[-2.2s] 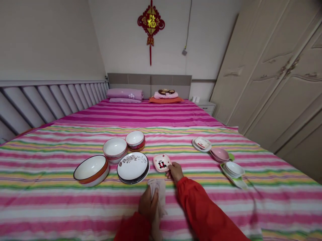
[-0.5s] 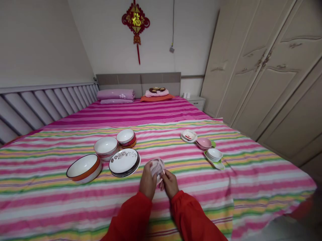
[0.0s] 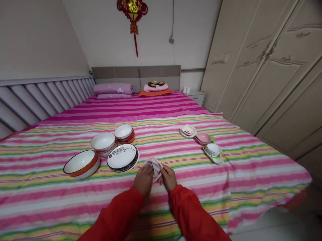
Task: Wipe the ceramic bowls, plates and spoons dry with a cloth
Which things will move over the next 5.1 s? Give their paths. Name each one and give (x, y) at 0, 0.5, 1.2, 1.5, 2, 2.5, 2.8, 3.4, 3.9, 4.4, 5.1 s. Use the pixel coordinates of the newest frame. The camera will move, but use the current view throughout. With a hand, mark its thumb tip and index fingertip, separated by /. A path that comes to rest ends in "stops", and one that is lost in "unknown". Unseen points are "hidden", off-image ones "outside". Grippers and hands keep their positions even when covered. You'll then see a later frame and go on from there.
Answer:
small square pink cat dish: (157, 175) (157, 172) (154, 169) (153, 170) (153, 168) (155, 166) (155, 169) (160, 169) (155, 172) (161, 170) (155, 170)
pale pink wiping cloth: (153, 167) (154, 164) (149, 170) (145, 173) (151, 173) (142, 169) (145, 165) (148, 164) (152, 160) (148, 167) (151, 158)
left hand: (151, 175)/(156, 172) (156, 175)/(158, 176) (156, 187)/(157, 178) (141, 171)/(147, 170) (161, 180)/(161, 171) (143, 162)/(146, 166) (150, 163)/(150, 163) (154, 166)/(155, 166) (152, 166)/(157, 163) (155, 168)/(155, 172) (153, 162)/(153, 163)
right hand: (160, 166)/(157, 169) (160, 166)/(157, 168) (160, 167)/(157, 167) (160, 166)/(158, 170) (160, 166)/(157, 167) (161, 165)/(161, 167) (158, 168)/(161, 168) (163, 164)/(160, 161) (158, 167)/(155, 167) (164, 163)/(160, 166) (160, 166)/(160, 174)

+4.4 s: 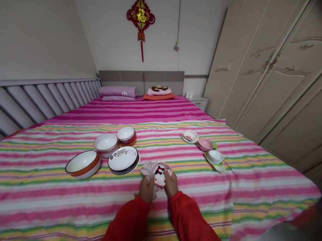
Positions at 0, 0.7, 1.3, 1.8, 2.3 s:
small square pink cat dish: (161, 174) (155, 174) (156, 171) (155, 173) (156, 170)
pale pink wiping cloth: (149, 171) (152, 161) (146, 169) (145, 166) hidden
left hand: (156, 172)/(155, 176) (153, 166)/(154, 166) (150, 170)/(151, 175) (150, 167)/(153, 170) unknown
right hand: (165, 167)/(160, 170) (160, 170)/(160, 178) stops

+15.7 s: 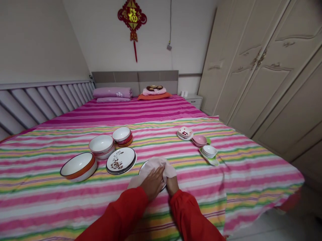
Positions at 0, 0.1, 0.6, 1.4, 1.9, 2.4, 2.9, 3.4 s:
pale pink wiping cloth: (153, 169) (153, 169) (149, 178) (142, 177) (152, 169) (146, 185) (149, 171) (148, 186)
left hand: (164, 182)/(167, 169) (165, 176)/(165, 164) (157, 199)/(159, 183) (153, 193)/(153, 179) (163, 174)/(163, 165) (157, 199)/(160, 185) (156, 172)/(155, 163) (150, 196)/(154, 184)
right hand: (163, 165)/(163, 161) (166, 165)/(162, 163) (167, 164)/(161, 166) (166, 165)/(161, 168) (166, 164)/(160, 165) (166, 164)/(160, 169) (164, 166)/(160, 167) (164, 167)/(161, 163)

